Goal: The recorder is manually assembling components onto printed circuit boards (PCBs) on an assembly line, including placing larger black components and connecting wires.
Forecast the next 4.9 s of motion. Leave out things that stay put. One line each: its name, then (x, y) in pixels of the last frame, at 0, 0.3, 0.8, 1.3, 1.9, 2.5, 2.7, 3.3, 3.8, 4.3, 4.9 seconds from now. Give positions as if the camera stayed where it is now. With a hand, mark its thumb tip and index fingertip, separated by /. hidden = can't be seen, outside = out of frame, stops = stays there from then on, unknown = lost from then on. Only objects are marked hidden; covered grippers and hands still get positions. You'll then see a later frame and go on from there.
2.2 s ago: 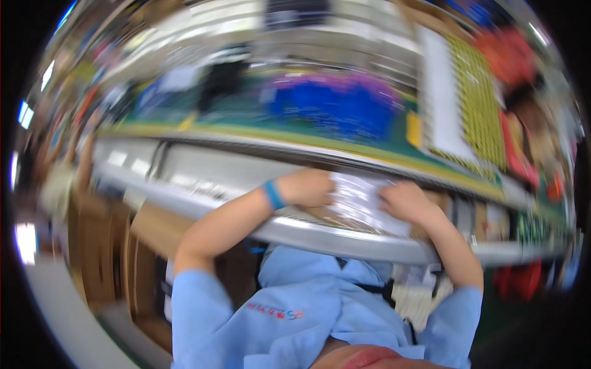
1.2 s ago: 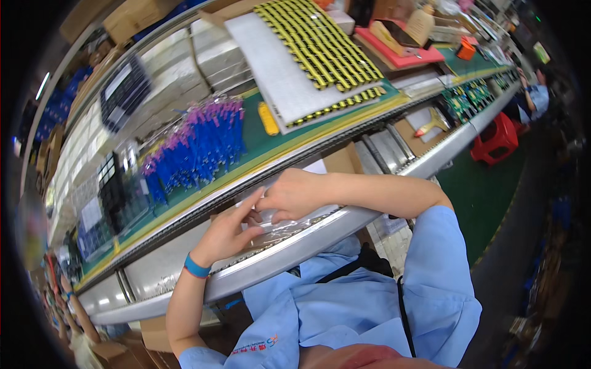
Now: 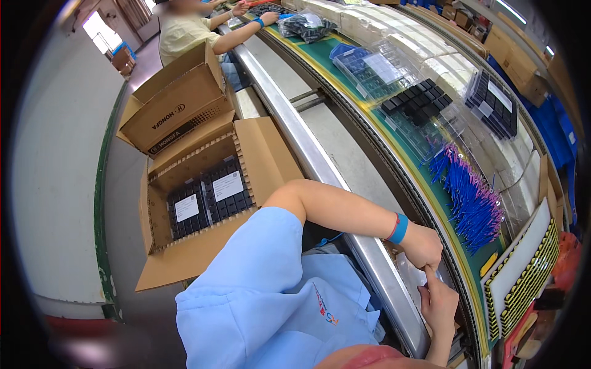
left hand: (420, 266)/(418, 266) (421, 263)/(420, 264) (420, 269)/(418, 267) (412, 264)/(419, 259) (428, 258)/(432, 255) (315, 232)/(309, 227) (312, 231)/(313, 218) (327, 216)/(329, 223) (330, 217)/(327, 224) (322, 255)/(316, 239) (428, 315)/(430, 313)
right hand: (421, 289)/(427, 264) (424, 288)/(429, 262) (428, 289)/(429, 268) (424, 289)/(423, 267) (429, 287)/(430, 268) (440, 293)/(444, 275) (439, 291)/(441, 274) (433, 294)/(438, 278) (433, 293)/(438, 279) (437, 292)/(441, 277) (445, 289)/(449, 272)

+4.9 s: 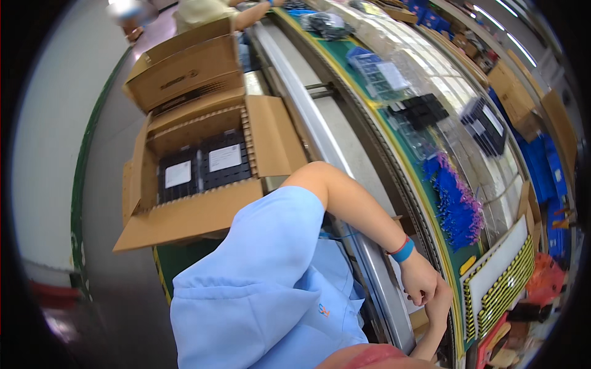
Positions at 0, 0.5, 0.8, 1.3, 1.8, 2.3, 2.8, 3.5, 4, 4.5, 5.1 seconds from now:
left hand: (411, 306)/(413, 306) (397, 293)/(432, 300) (394, 288)/(426, 297) (399, 296)/(437, 299) (409, 293)/(453, 291) (411, 291)/(451, 286) stops
right hand: (426, 285)/(430, 269) (421, 286)/(428, 271) (416, 284)/(423, 270) (420, 286)/(427, 267) (433, 287)/(452, 263) (427, 287)/(431, 272) (425, 284)/(431, 272) (426, 284)/(431, 273) (427, 284)/(432, 272) (426, 284)/(432, 273) (426, 282)/(430, 277)

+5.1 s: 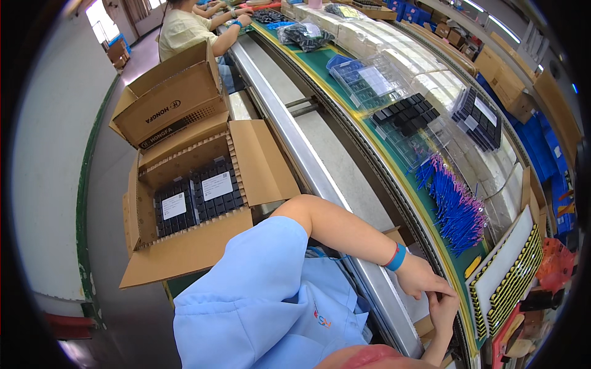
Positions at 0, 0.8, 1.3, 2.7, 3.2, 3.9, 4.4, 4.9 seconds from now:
left hand: (411, 300)/(452, 293) (414, 299)/(455, 294) (419, 298)/(454, 293) stops

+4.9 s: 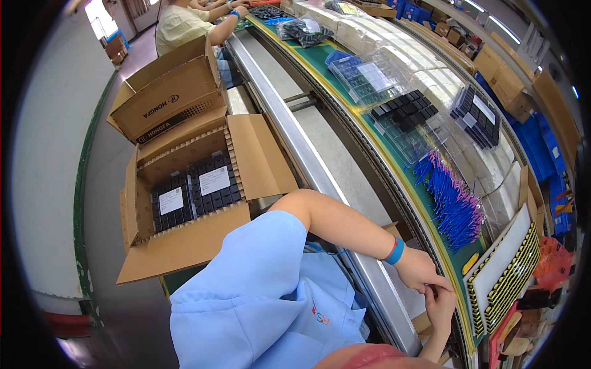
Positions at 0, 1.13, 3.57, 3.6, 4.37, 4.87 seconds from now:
left hand: (421, 293)/(449, 288) (420, 293)/(448, 287) (409, 280)/(425, 286) (412, 282)/(427, 287) (410, 287)/(427, 295) (408, 291)/(426, 297)
right hand: (426, 287)/(429, 285) (426, 287)/(429, 285) (423, 285)/(451, 258) (422, 288)/(449, 260) (425, 287)/(433, 266) (423, 288)/(431, 269)

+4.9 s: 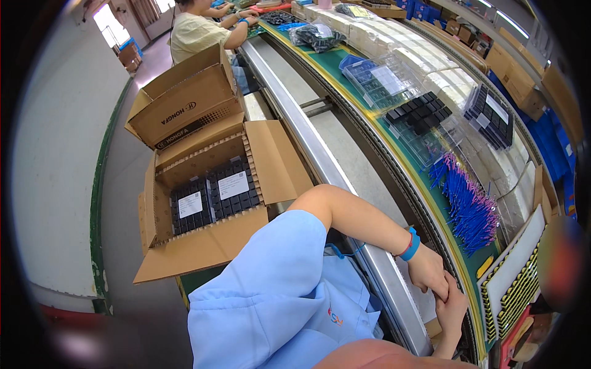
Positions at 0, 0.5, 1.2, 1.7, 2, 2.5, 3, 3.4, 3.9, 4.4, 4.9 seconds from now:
left hand: (423, 294)/(440, 301) (423, 293)/(439, 300) (423, 293)/(439, 300) (423, 293)/(440, 300) (423, 293)/(439, 300) (424, 290)/(438, 299) (425, 290)/(439, 300) (425, 289)/(439, 300) (422, 289)/(439, 296) (412, 292)/(429, 295) (412, 292)/(430, 297)

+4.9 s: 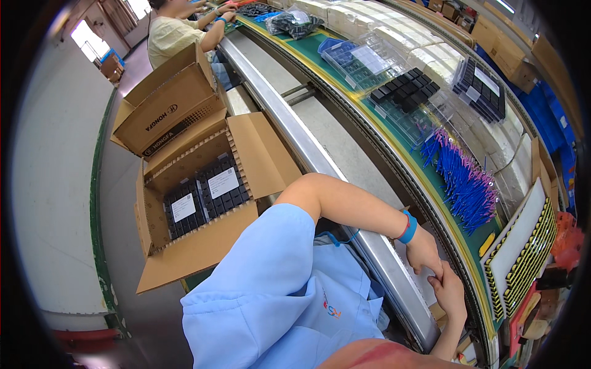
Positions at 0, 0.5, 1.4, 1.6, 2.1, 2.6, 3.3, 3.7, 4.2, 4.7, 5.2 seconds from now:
clear plastic bag with white sheet: (422, 281) (422, 281) (422, 281) (422, 281) (427, 268) (420, 261) (416, 265) (417, 264) stops
left hand: (414, 275)/(433, 278) (414, 275)/(433, 278) (412, 271)/(431, 275) (412, 273)/(433, 277) (417, 252)/(420, 251) (388, 246)/(387, 245) (370, 254)/(370, 251) (376, 260)/(376, 256) (380, 259)/(379, 256) (382, 260)/(381, 256) (388, 262)/(390, 258)
right hand: (430, 281)/(437, 266) (429, 281)/(437, 266) (433, 276)/(437, 266) (434, 277)/(437, 265) (435, 282)/(440, 271) (431, 288)/(436, 286) (428, 296)/(431, 295) (429, 292)/(430, 291) (426, 295)/(427, 292) (425, 296)/(426, 288) (422, 298)/(421, 291)

